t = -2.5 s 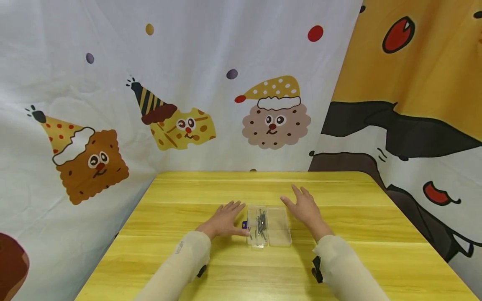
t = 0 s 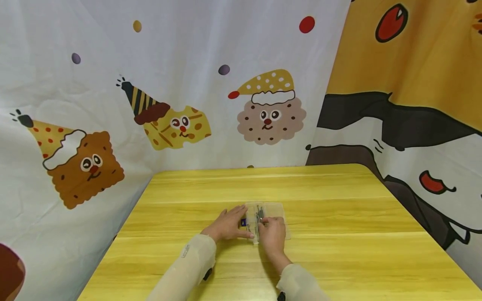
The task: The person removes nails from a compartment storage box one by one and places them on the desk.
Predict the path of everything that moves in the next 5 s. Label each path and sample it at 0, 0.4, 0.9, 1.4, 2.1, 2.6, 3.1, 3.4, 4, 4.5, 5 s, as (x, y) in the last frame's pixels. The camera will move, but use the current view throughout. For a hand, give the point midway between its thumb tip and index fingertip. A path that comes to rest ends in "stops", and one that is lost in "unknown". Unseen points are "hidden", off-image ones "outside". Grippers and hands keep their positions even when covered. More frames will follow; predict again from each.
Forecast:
right hand: (261, 225) (260, 225) (261, 226) (262, 225) (263, 221) (266, 210) (291, 205) (303, 209) (306, 216) (305, 219) (305, 221)

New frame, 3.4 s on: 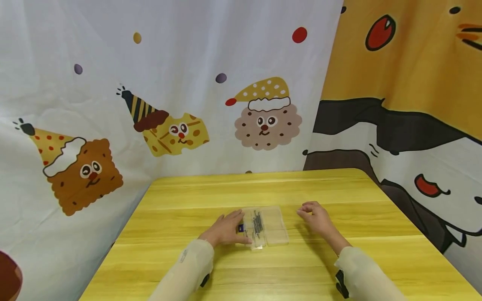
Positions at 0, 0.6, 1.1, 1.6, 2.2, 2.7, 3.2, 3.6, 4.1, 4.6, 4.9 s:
right hand: (300, 213) (303, 220) (302, 223) (302, 225) (304, 225) (306, 222) (302, 212) (296, 206) (282, 202) (269, 207) (265, 210)

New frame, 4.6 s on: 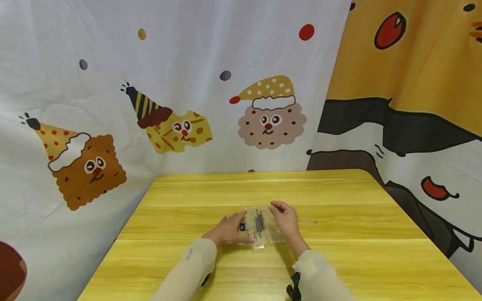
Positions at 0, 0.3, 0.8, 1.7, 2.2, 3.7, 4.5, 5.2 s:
right hand: (272, 206) (267, 209) (262, 215) (259, 223) (259, 226) (260, 229) (260, 227) (260, 223)

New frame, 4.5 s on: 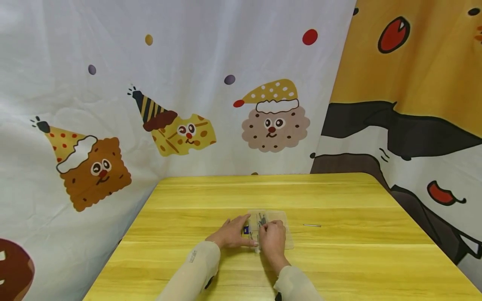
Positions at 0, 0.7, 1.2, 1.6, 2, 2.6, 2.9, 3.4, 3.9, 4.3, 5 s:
thin metal nail: hidden hidden (262, 219) (262, 217) (266, 212) (296, 205) (304, 208) (315, 219) (317, 228) (314, 229) (311, 230)
right hand: (264, 230) (264, 226) (265, 222) (264, 219) (269, 215) (298, 209) (307, 211) (317, 221) (318, 230) (316, 232) (313, 231)

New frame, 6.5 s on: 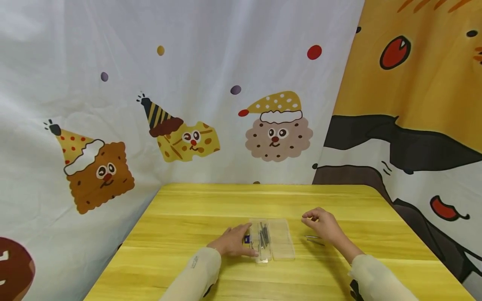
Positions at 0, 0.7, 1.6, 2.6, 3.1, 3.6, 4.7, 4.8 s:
right hand: (304, 220) (293, 206) (277, 207) (269, 223) (266, 227) (264, 232) (264, 238) (264, 238)

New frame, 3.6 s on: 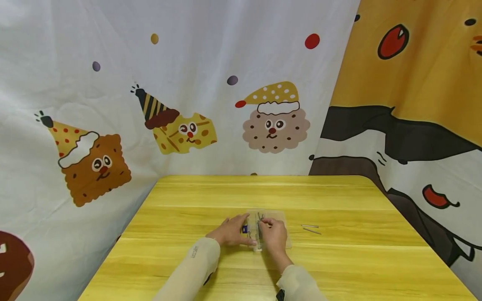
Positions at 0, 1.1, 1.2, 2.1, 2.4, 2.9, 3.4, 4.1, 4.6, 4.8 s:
right hand: (262, 223) (262, 229) (262, 229) (262, 231) (263, 231) (262, 232) (264, 234) (263, 235) (262, 232) (262, 230)

